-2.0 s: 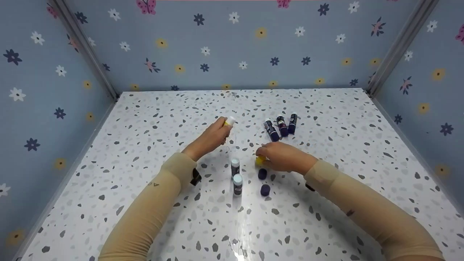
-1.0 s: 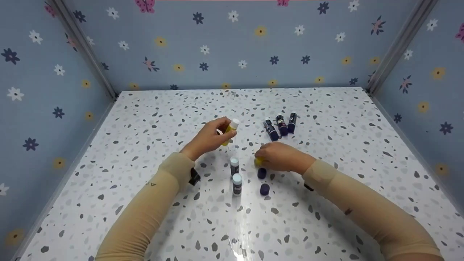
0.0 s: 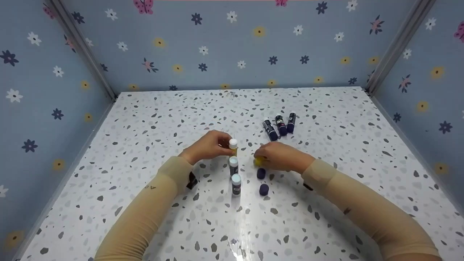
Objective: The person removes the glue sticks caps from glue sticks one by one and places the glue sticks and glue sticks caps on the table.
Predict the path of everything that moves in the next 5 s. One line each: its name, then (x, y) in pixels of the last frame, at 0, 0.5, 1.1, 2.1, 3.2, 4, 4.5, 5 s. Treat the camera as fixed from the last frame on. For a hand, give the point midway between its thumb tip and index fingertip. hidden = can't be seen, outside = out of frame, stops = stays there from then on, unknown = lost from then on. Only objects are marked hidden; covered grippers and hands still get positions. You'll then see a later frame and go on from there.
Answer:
dark blue glue stick: (269, 128) (269, 128) (269, 128) (269, 128) (266, 125) (260, 110) (248, 108) (244, 116)
dark blue cap: (273, 137) (273, 137) (273, 137) hidden hidden hidden (261, 112) (256, 119)
left hand: (231, 147) (230, 149) (229, 150) (220, 136) (203, 125) (210, 108) (225, 105) (232, 108)
right hand: (253, 161) (253, 160) (251, 156) (262, 127) (265, 130) (262, 116) (252, 111) (242, 116)

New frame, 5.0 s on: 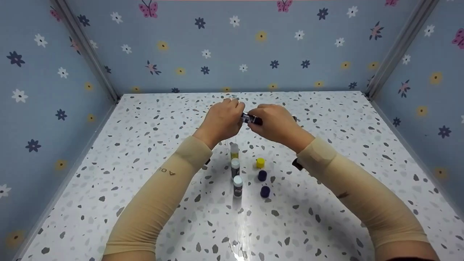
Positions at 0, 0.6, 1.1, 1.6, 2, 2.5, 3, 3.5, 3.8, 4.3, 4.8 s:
dark blue glue stick: (246, 118) (244, 121) (244, 121) (244, 122) (243, 124) (243, 126) (243, 127) (243, 129) (229, 125) (218, 120) (217, 117)
dark blue cap: (258, 121) (256, 123) (255, 122) (253, 122) (252, 124) (252, 126) (253, 128) (252, 129) (263, 127) (270, 121) (264, 128)
left hand: (234, 111) (231, 116) (230, 117) (232, 121) (232, 123) (232, 126) (232, 129) (231, 131) (218, 129) (215, 127) (219, 121)
right hand: (244, 118) (241, 119) (246, 121) (242, 122) (243, 124) (244, 126) (245, 127) (245, 129) (255, 125) (263, 118) (259, 126)

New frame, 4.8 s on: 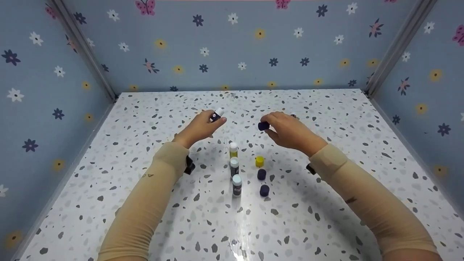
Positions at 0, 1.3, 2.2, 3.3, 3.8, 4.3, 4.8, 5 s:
dark blue glue stick: (216, 115) (219, 118) (223, 120) (233, 135) stops
dark blue cap: (263, 126) (258, 148) stops
left hand: (218, 119) (218, 119) (221, 118) (230, 136) (230, 138) (229, 141) (225, 140) (223, 138)
right hand: (258, 125) (251, 147) (251, 149) (252, 150) (251, 149) (251, 148) (250, 147) (252, 143)

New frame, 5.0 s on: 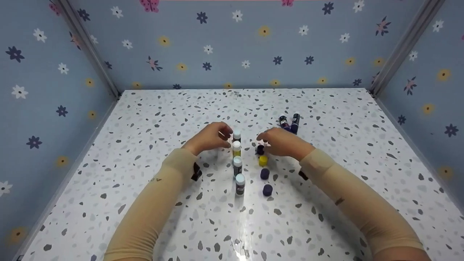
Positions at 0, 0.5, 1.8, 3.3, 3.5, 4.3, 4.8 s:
dark glue stick with colorful label: (283, 123) hidden hidden (248, 113) (248, 115) stops
left hand: (226, 136) (220, 124) (207, 127) (236, 109) (238, 111) (239, 114) (235, 117)
right hand: (255, 142) (267, 120) (277, 125) (250, 113) stops

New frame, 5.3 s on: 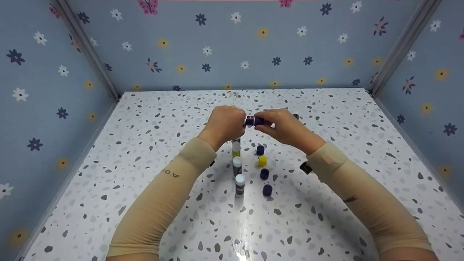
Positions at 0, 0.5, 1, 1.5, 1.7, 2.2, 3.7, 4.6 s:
dark glue stick with colorful label: (248, 120) (248, 122) (248, 122) (246, 122) (234, 118) (224, 112) (215, 112) (223, 111)
dark blue cap: (259, 120) (259, 122) (259, 122) (259, 121) (270, 117) (277, 109) (260, 133) (259, 137)
left hand: (234, 120) (235, 122) (234, 123) (230, 123) (221, 121) (214, 116) (217, 113) (224, 111)
right hand: (249, 122) (250, 122) (250, 123) (253, 121) (261, 117) (268, 108) (253, 132) (253, 136)

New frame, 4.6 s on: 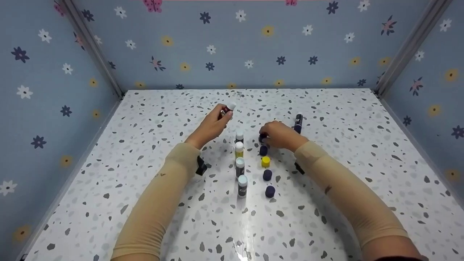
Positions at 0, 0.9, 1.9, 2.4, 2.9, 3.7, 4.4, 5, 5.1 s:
dark glue stick with colorful label: (226, 111) (237, 116) (239, 124) stops
dark blue glue stick with cap: (298, 123) (298, 123) (298, 123) (298, 123) (298, 123) (298, 123) (298, 117) (294, 108) (292, 106)
left hand: (227, 110) (235, 114) (237, 125) (235, 125) (233, 124) (219, 119) (211, 124) (213, 111) (215, 109)
right hand: (256, 136) (256, 136) (255, 135) (256, 135) (257, 129) (288, 115) (292, 124) (291, 115) (290, 114)

